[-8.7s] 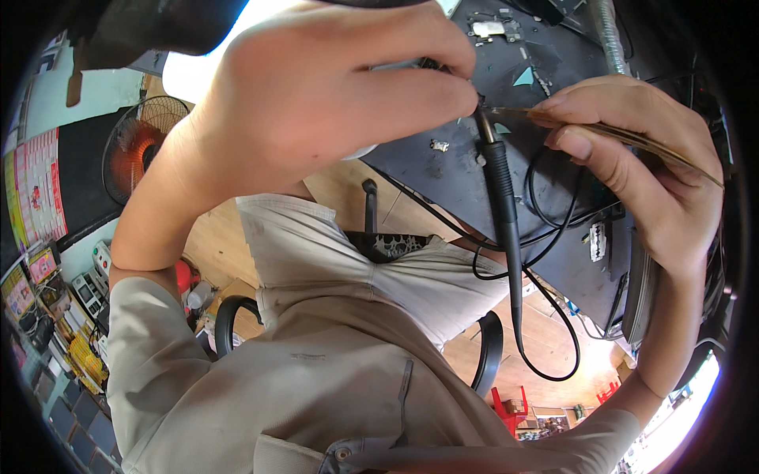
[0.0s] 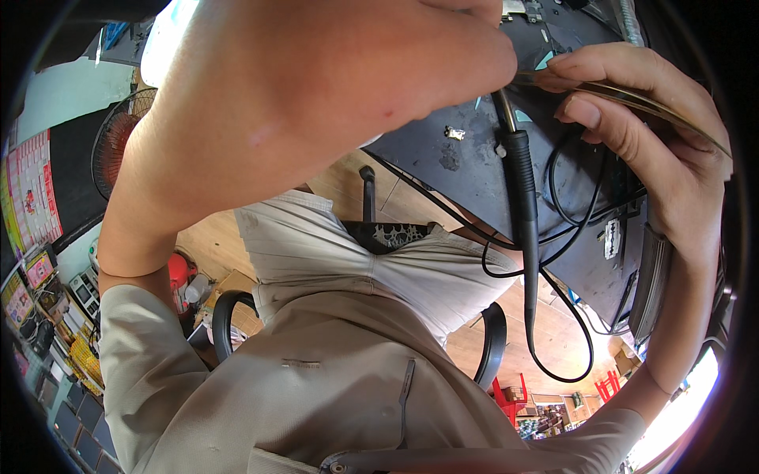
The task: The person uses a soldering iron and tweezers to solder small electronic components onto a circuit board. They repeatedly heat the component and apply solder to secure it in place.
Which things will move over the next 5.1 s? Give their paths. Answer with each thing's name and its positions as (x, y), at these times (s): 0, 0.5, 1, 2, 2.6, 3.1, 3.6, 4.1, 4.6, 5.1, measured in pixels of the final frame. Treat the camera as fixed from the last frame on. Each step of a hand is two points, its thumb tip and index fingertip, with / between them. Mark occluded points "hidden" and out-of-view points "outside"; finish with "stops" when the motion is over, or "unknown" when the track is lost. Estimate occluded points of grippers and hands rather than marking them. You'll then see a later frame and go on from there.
gold tweezers: (629, 97) (631, 100) (637, 101) (607, 42) (525, 47) (513, 37) (515, 35) (535, 45) (595, 196) (474, 439)
small black circuit board: hidden hidden hidden hidden hidden hidden hidden hidden (204, 88) (317, 300)
right hand: (584, 108)/(568, 72) (583, 112)/(565, 74) (590, 113)/(573, 70) (517, 55)/outside (414, 61)/(403, 7) (404, 65)/(388, 8) (401, 60)/(393, 5) (441, 63)/(428, 12) (505, 194)/(501, 99) (453, 389)/(432, 409)

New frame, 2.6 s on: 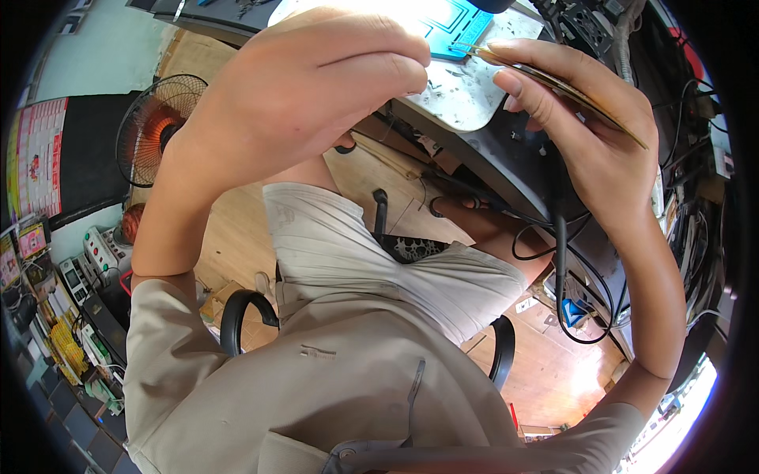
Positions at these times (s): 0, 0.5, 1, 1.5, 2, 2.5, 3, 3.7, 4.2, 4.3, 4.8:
gold tweezers: (565, 88) (560, 82) (561, 81) (569, 87) (601, 159) (560, 340) (521, 373) (523, 376) (517, 379) (543, 380) (533, 375)
small black circuit board: hidden hidden hidden hidden (357, 60) (440, 231) (417, 251) (432, 267) (407, 245) (388, 235) (443, 264)
left hand: (387, 92)/(418, 74) (382, 96)/(411, 71) (388, 93)/(414, 64) (393, 94)/(418, 68) (354, 64)/(379, 41) (459, 253)/(476, 226) (439, 255)/(444, 236) (462, 289)/(479, 270) (432, 251)/(445, 246) (417, 239)/(430, 231) (476, 285)/(488, 276)
right hand: (509, 86)/(499, 53) (506, 87)/(493, 52) (505, 84)/(494, 50) (522, 90)/(511, 59) (557, 161)/(554, 113) (533, 306)/(539, 298) (518, 334)/(515, 339) (510, 352)/(516, 349) (505, 359)/(509, 361) (529, 359)/(536, 355) (512, 347)/(524, 337)

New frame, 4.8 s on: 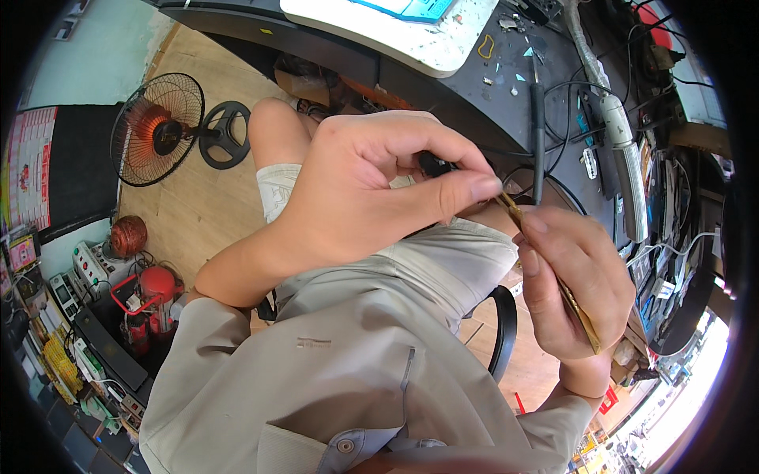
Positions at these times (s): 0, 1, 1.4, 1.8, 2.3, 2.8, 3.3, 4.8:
gold tweezers: (550, 267) (570, 85) (528, 34) (518, 32) (516, 31) (515, 32) (515, 32) (591, 75)
small black circuit board: (441, 167) (414, 94) (413, 61) (406, 48) (399, 51) (392, 55) (403, 52) (486, 39)
left hand: (474, 181)/(482, 173) (379, 108)/(392, 86) (381, 83)/(400, 58) (380, 74)/(400, 48) (378, 67)/(399, 42) (375, 71)/(393, 49) (373, 71)/(394, 50) (487, 52)/(504, 40)
right hand: (521, 250)/(530, 218) (531, 84)/(529, 58) (489, 41)/(482, 20) (479, 39)/(471, 19) (478, 39)/(471, 19) (479, 41)/(473, 20) (479, 40)/(472, 20) (582, 83)/(572, 64)

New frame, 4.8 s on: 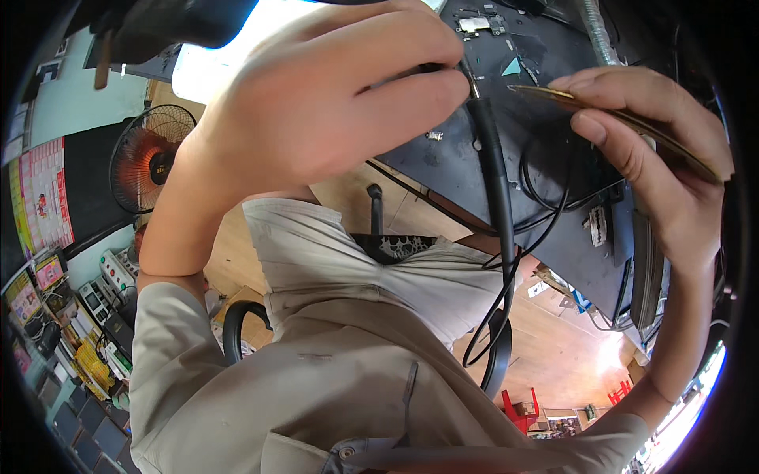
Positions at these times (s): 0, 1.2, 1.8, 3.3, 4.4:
gold tweezers: (623, 120) (667, 136) (674, 133) (621, 110) (607, 84)
small black circuit board: (429, 69) (557, 220) (583, 233) (445, 45) hidden
black soldering iron: (493, 162) (526, 149) (539, 174) (517, 172) (517, 172)
left hand: (436, 88)/(460, 66) (509, 249)/(536, 225) (560, 265)/(578, 241) (460, 80)/(476, 54) (470, 65)/(497, 35)
right hand: (605, 133)/(591, 97) (659, 138)/(650, 108) (675, 142)/(665, 105) (614, 125)/(604, 91) (579, 91)/(566, 66)

